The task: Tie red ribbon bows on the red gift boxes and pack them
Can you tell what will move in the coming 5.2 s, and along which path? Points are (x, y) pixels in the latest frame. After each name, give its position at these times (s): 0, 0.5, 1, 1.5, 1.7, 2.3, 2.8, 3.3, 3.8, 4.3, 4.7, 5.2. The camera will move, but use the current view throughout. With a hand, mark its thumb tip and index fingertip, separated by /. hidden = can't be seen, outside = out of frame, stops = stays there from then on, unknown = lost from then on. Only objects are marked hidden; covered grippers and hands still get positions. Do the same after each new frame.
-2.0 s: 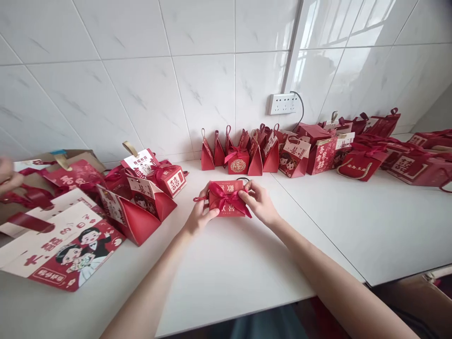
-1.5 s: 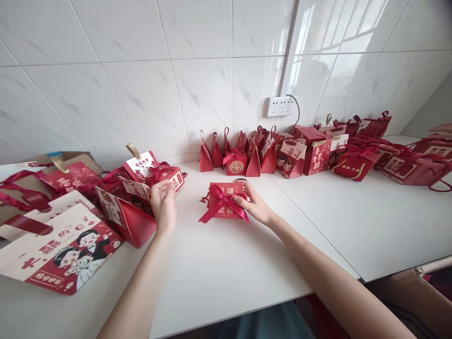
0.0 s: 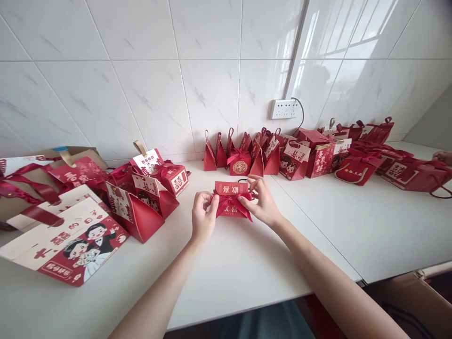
red gift box with gold characters on its flaps and a ribbon bow: (232, 200) (231, 203) (231, 197) (232, 198) (231, 197) (232, 197) (232, 195) (234, 195) (234, 195) (231, 196) (230, 196) (240, 191)
left hand: (217, 196)/(213, 204) (216, 196)/(211, 206) (215, 195)/(215, 200) (214, 195)/(214, 203) (214, 196)/(213, 202) (222, 198)/(219, 199) (237, 212)/(238, 212) (238, 219)/(240, 216) (233, 223)/(236, 213) (221, 203)/(213, 199) (209, 199)/(204, 193) (210, 214)/(216, 195)

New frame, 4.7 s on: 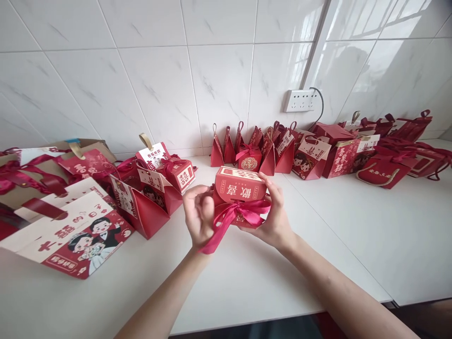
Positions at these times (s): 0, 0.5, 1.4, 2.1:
red gift box with gold characters on its flaps and a ribbon bow: (239, 196) (251, 190) (248, 193) (248, 193)
left hand: (216, 198)/(211, 191) (217, 216)/(224, 194) (245, 220)/(250, 218) (245, 222)/(251, 221)
right hand: (236, 220)/(268, 179) (240, 212)/(282, 170) stops

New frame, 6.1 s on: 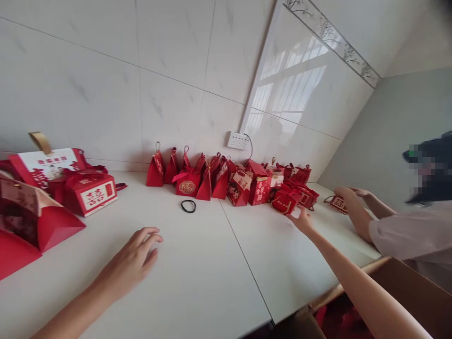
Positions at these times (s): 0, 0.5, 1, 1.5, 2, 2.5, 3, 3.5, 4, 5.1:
red gift box with round gold emblem, rope handles and a ribbon bow: (285, 202) (268, 202) (242, 202) (148, 232) (144, 231) (148, 235) (146, 231) (131, 226) (141, 227) (133, 232)
left hand: (155, 249)/(161, 246) (152, 256)/(159, 258) (149, 242)/(156, 238) (128, 226)/(137, 216) (136, 229)/(133, 208) (137, 237)/(127, 232) (129, 226)/(125, 236) (130, 232)/(125, 214) (128, 230)/(128, 201) (127, 226)/(131, 214)

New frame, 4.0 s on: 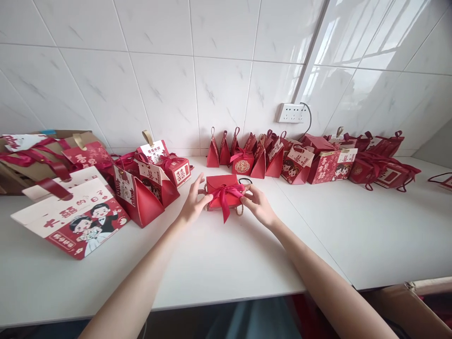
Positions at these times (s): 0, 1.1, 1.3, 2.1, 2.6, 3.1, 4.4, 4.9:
left hand: (212, 194)/(205, 174) (210, 192)/(209, 184) (209, 191)/(208, 178) (221, 194)/(209, 182) (221, 194)/(207, 181) (220, 193)/(207, 181) (214, 192)/(212, 198) (213, 192)/(212, 200)
right hand: (238, 196)/(242, 196) (227, 216)/(225, 223) (223, 220)/(223, 226) (238, 193)/(238, 200) (236, 200)/(239, 204) (222, 226)/(231, 231) (243, 188)/(247, 200) (244, 187)/(249, 199)

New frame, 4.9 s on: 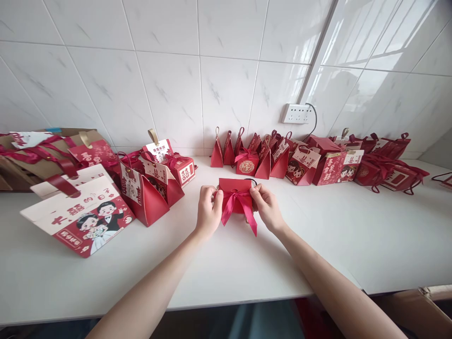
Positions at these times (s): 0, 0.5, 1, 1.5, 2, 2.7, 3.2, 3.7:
left hand: (220, 190)/(218, 199) (221, 192)/(217, 201) (229, 197)/(221, 196) (230, 205)/(224, 190) (223, 201)/(224, 190) (235, 204)/(238, 205) (237, 208)/(241, 208) (239, 209)/(240, 208)
right hand: (251, 186)/(255, 199) (251, 189)/(255, 193) (237, 208)/(248, 173) (241, 213)/(254, 170) (240, 212)/(254, 170) (232, 217)/(258, 180) (233, 220)/(261, 182) (233, 220)/(262, 183)

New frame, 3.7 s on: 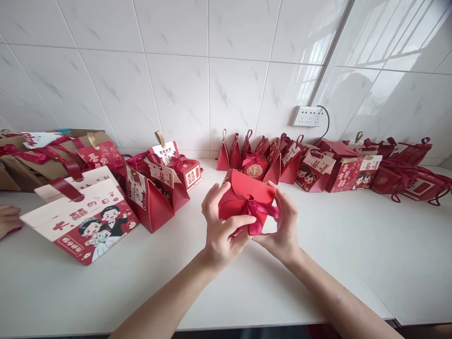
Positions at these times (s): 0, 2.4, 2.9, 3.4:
red gift box with round gold emblem, rope handles and a ribbon bow: (246, 200) outside hidden hidden
right hand: (244, 230)/(278, 192) outside unknown

